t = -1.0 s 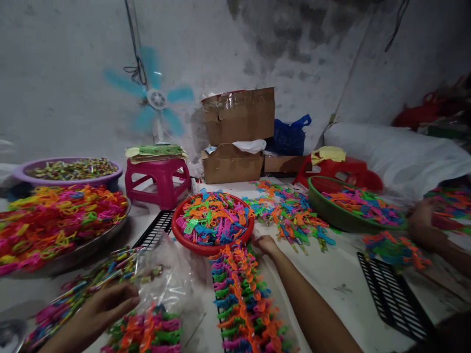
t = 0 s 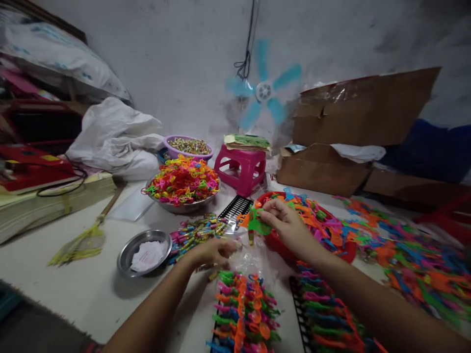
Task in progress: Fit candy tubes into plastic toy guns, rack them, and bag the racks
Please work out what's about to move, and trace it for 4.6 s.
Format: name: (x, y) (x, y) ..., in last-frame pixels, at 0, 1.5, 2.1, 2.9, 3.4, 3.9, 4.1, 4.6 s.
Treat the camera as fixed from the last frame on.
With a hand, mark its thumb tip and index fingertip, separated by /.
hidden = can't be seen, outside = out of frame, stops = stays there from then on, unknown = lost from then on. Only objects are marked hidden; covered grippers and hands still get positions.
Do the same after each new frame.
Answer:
green toy gun with candy tube: (256, 224) (226, 255) (234, 265) (237, 268) (239, 269) (237, 272) hidden hidden
pink toy gun: hidden (245, 263) (238, 219) stops
black rack filled with toy guns: (243, 316) (235, 311) (241, 301) (245, 294) (248, 290) (248, 286) (244, 285) (241, 304)
clear plastic bag: (249, 263) (243, 259) (254, 263) (261, 257) (257, 256) (251, 236) (251, 236) (247, 249)
left hand: (232, 266)/(234, 250) (225, 272)/(230, 278) (232, 279)/(238, 275) unknown
right hand: (259, 212)/(263, 214) (251, 246)/(238, 250) (241, 247)/(237, 245) (251, 249)/(234, 247) (238, 252)/(231, 249) (241, 261)/(230, 262) (239, 265)/(230, 267) (266, 251)/(255, 251)

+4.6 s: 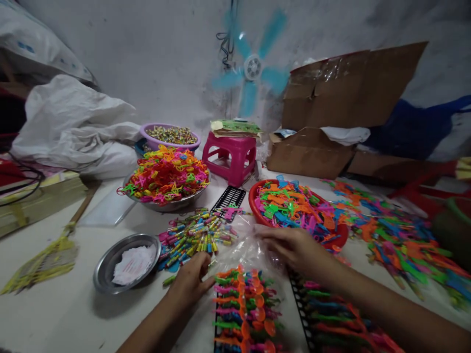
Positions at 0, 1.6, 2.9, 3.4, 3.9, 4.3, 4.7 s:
black rack filled with toy guns: (244, 316) (244, 316) outside (251, 346) (253, 347) stops
clear plastic bag: (244, 247) (249, 254) (238, 249) (240, 245) (250, 250) (254, 259) (259, 260)
left hand: (210, 275)/(212, 272) (213, 282)/(212, 294) unknown
right hand: (266, 250)/(254, 249) (264, 286)/(262, 284) (269, 293)/(266, 275) (265, 282)/(262, 282) (280, 301)/(270, 295) (287, 316)/(274, 303) (287, 316)/(275, 309)

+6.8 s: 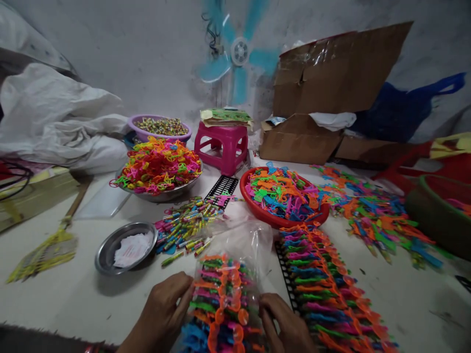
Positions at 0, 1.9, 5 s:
black rack filled with toy guns: (222, 314) (212, 309) hidden
clear plastic bag: (234, 263) (209, 268) hidden
left hand: (190, 284)/(189, 298) (173, 314)/(179, 317) unknown
right hand: (268, 310)/(259, 311) (248, 301)/(245, 305) unknown

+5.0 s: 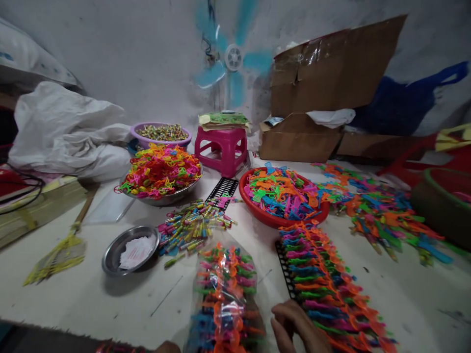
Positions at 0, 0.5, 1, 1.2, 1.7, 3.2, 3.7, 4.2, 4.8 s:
black rack filled with toy guns: hidden (229, 322) (240, 314) (241, 317) (247, 324) (238, 287) (238, 292) (238, 297) (233, 281)
clear plastic bag: hidden (229, 309) (240, 290) (240, 288) (245, 294) (239, 267) (238, 274) (236, 282) (233, 270)

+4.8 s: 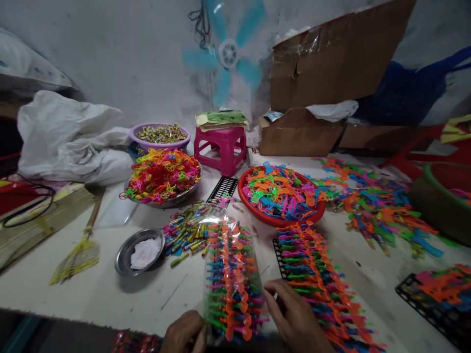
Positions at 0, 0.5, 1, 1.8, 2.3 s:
black rack filled with toy guns: (231, 281) (236, 282) (234, 277) (242, 299) (231, 236)
clear plastic bag: (231, 272) (236, 275) (234, 273) (241, 293) (230, 237)
left hand: (201, 318)/(199, 341) (230, 329)/(215, 293) (207, 322)/(206, 332) (206, 345)/outside (188, 193)/(182, 208)
right hand: (263, 290)/(259, 291) (276, 312)/(265, 301) (269, 304)/(260, 308) (285, 325)/(276, 323) (266, 194)/(280, 206)

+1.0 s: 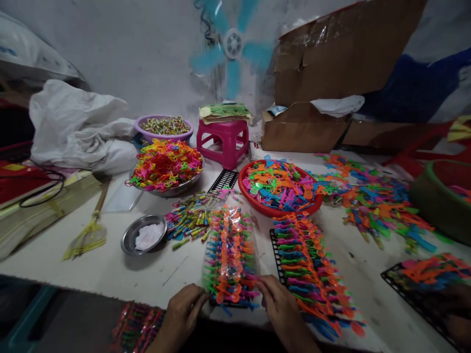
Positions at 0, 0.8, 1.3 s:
black rack filled with toy guns: (230, 259) (236, 277) (226, 214)
clear plastic bag: (230, 255) (236, 272) (224, 216)
left hand: (204, 296)/(203, 305) (202, 314)/(205, 329) (189, 174)/(183, 188)
right hand: (261, 282)/(253, 286) (274, 298)/(266, 298) (261, 178)/(273, 189)

